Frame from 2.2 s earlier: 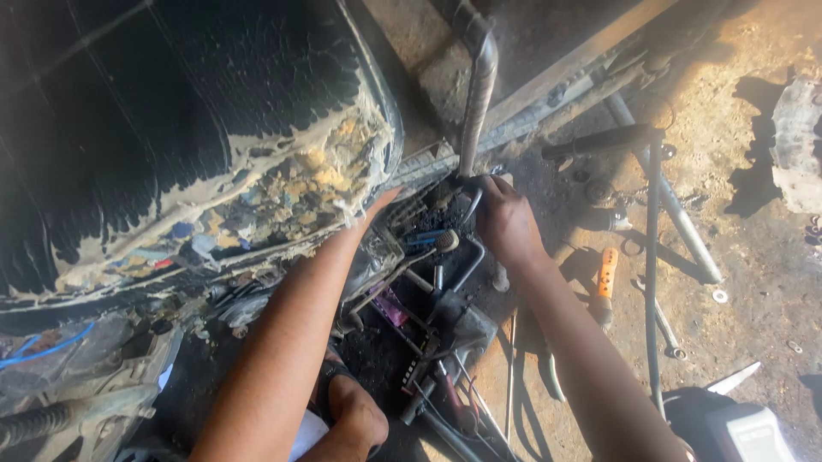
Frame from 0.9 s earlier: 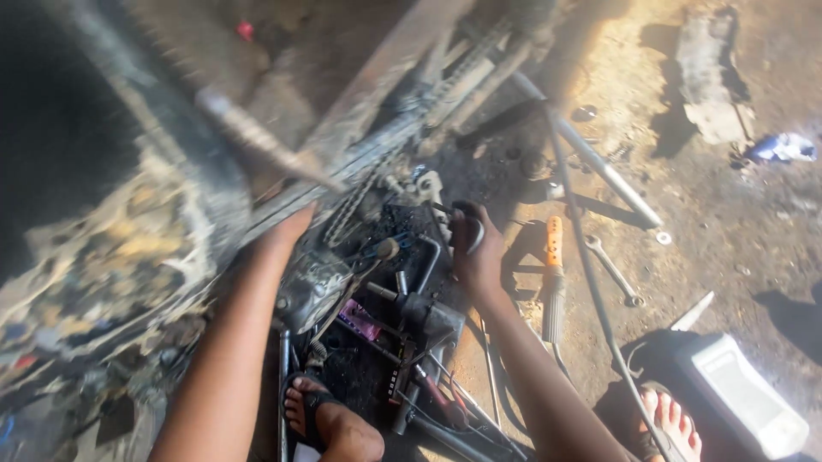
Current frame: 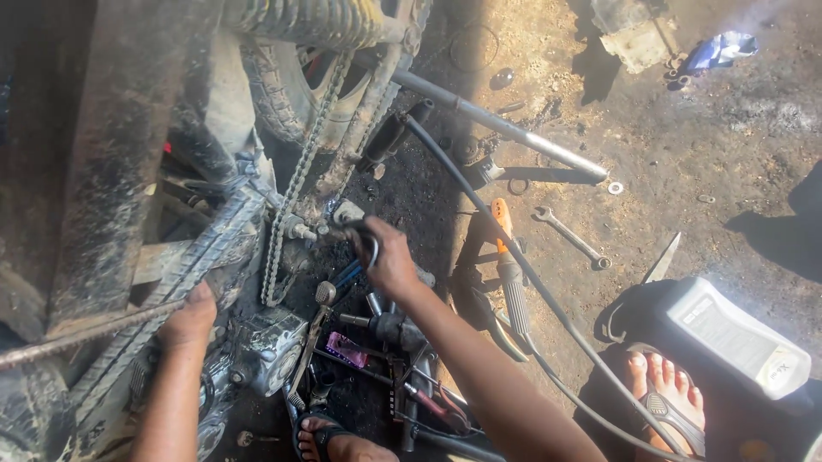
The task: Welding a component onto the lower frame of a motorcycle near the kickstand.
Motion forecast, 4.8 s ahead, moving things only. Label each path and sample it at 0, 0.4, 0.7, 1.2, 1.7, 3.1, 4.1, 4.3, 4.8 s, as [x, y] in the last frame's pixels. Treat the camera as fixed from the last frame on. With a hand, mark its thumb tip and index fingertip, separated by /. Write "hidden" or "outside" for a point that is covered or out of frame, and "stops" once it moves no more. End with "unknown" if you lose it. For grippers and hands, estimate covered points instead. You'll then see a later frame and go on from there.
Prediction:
orange electrode holder: [506, 250] [506, 250] [506, 250] [506, 250] [480, 245] [383, 270] [379, 279] stops
bent metal socket wrench: [372, 254] [388, 277] [417, 309] [467, 365] [446, 378] hidden hidden hidden hidden
left hand: [197, 273]/[184, 259] [181, 268]/[173, 261] [181, 257]/[170, 247] [196, 248]/[179, 235] [207, 252]/[196, 243] [376, 327]/[364, 302] stops
right hand: [353, 236]/[352, 230] [393, 290]/[406, 290] [428, 313]/[432, 318] [418, 313]/[437, 305] [444, 274]/[462, 260] [381, 319]/[397, 282] [389, 312]/[401, 287] [382, 312]/[401, 292] [390, 314]/[399, 286]

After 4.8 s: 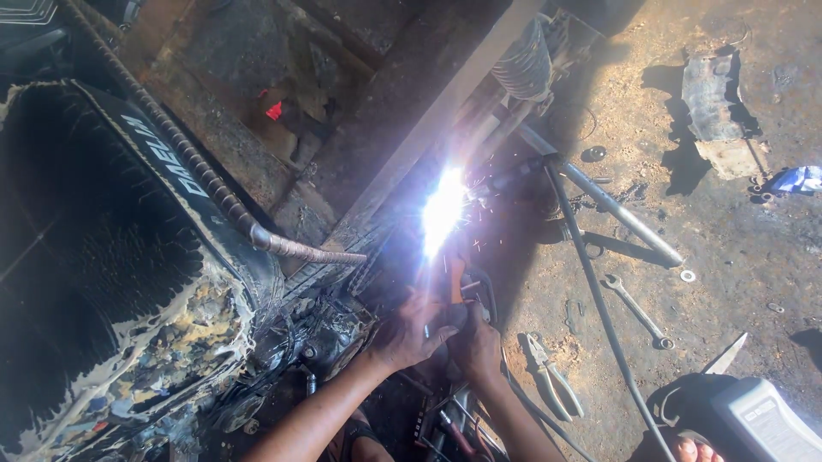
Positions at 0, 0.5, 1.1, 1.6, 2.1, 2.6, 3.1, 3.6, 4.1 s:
left hand: [456, 331]/[450, 310] [455, 330]/[450, 304] [456, 328]/[445, 307] [455, 330]/[446, 303] [455, 330]/[449, 307] [453, 329]/[448, 308] [453, 327]/[428, 283] [456, 327]/[448, 297] [450, 328]/[441, 307]

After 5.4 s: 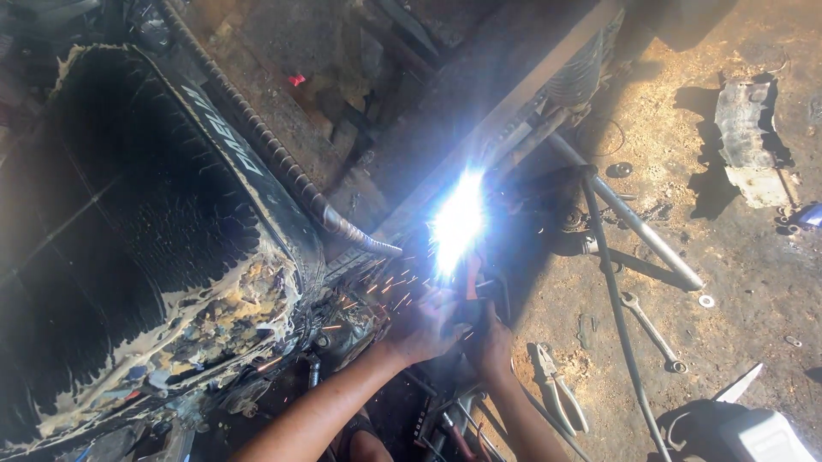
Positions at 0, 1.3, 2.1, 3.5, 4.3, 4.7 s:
left hand: [469, 327]/[469, 299] [467, 327]/[464, 307] [468, 327]/[467, 305] [468, 327]/[462, 309] [469, 321]/[463, 288] [468, 320]/[462, 280]
right hand: [467, 323]/[480, 304] [463, 326]/[484, 300] [462, 321]/[479, 301] [462, 323]/[482, 298] [465, 324]/[481, 286] [468, 320]/[480, 278]

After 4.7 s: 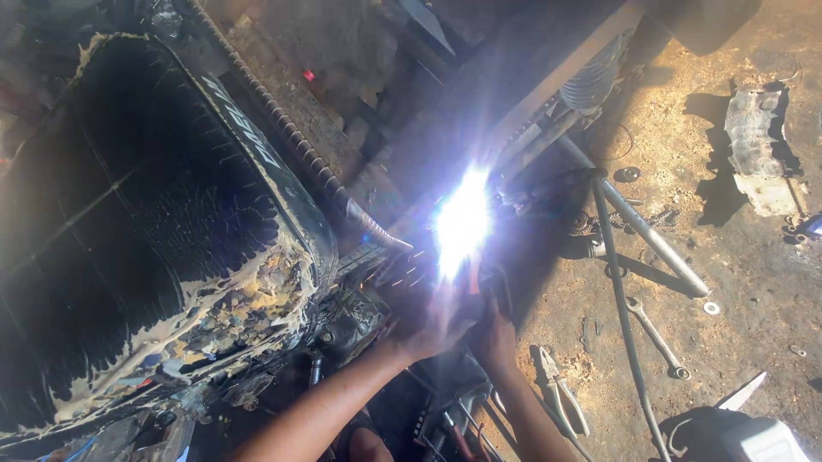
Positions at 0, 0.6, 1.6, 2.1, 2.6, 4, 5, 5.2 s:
orange electrode holder: [474, 281] [474, 279] [476, 277] [476, 279] [490, 274] [654, 257] [619, 392] [600, 399]
thin welding rod: hidden hidden hidden hidden hidden [556, 379] [483, 395] [481, 378]
left hand: [474, 321]/[468, 280] [472, 322]/[469, 292] [473, 323]/[466, 305] [474, 324]/[466, 304] [471, 327]/[465, 305] [555, 370]/[548, 368] [492, 364]/[495, 352] [491, 384]/[470, 344]
right hand: [473, 321]/[486, 279] [475, 322]/[485, 295] [467, 322]/[485, 298] [472, 319]/[480, 293] [474, 321]/[495, 285] [635, 324]/[651, 304] [614, 459]/[628, 376] outside/[619, 390]

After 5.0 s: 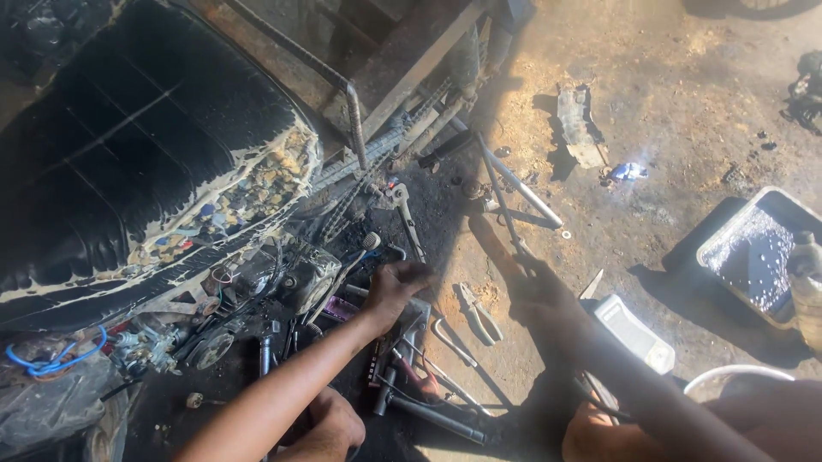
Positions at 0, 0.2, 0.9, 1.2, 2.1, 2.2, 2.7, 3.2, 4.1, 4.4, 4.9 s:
orange electrode holder: [507, 264] [500, 281] [498, 280] [512, 271] [510, 267] [509, 268] [509, 271] [511, 271] [517, 263] stops
thin welding rod: [428, 302] [425, 294] hidden hidden [448, 260] [447, 259] [441, 256] [442, 258] [441, 239] stops
left hand: [432, 277]/[433, 272] [432, 295]/[415, 273] [427, 267]/[424, 268] [433, 277]/[432, 270] [432, 272]/[428, 269] [434, 271]/[431, 269] [426, 264]/[425, 260] [427, 265]/[428, 258] [417, 239]/[423, 238] [423, 252]/[427, 246] [420, 248]/[426, 243]
right hand: [508, 299]/[513, 259] [506, 321]/[511, 276] [506, 299]/[498, 313] [518, 289]/[510, 303] [512, 295]/[517, 283] [510, 297]/[516, 284] [514, 303]/[516, 287] [517, 306]/[517, 297] [537, 297]/[525, 296] [541, 300]/[528, 280] [538, 306]/[528, 285]

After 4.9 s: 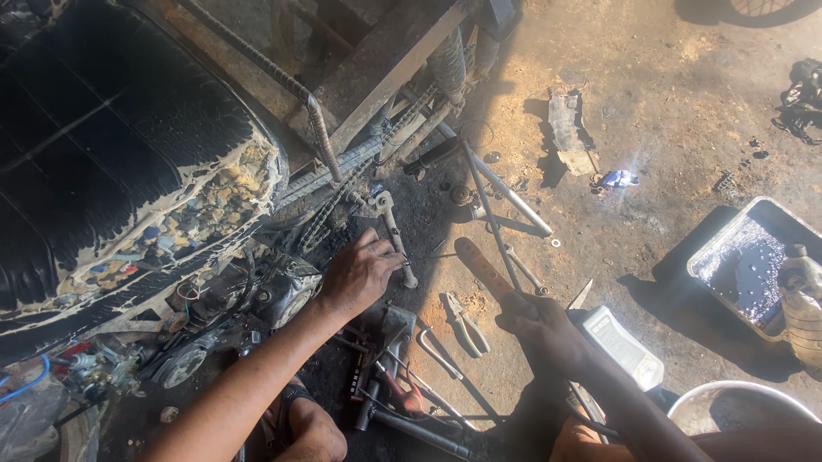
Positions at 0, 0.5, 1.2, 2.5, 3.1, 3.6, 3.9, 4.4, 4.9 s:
orange electrode holder: [493, 280] [492, 275] [491, 297] [458, 352] [425, 342] [428, 327] stops
thin welding rod: [416, 259] [416, 254] [416, 265] [400, 257] [371, 249] [376, 239] stops
left hand: [392, 263]/[399, 257] [398, 265]/[402, 257] [400, 269]/[403, 262] [463, 428]/[487, 392] [453, 389]/[464, 363] [453, 377]/[462, 359] [453, 374]/[463, 353] [455, 371]/[460, 356] [449, 372]/[461, 348]
right hand: [517, 324]/[508, 300] [507, 326]/[509, 296] [495, 352]/[505, 293] [455, 403]/[510, 322] [437, 377]/[466, 318] [439, 363]/[466, 307] [436, 353]/[456, 305] stops

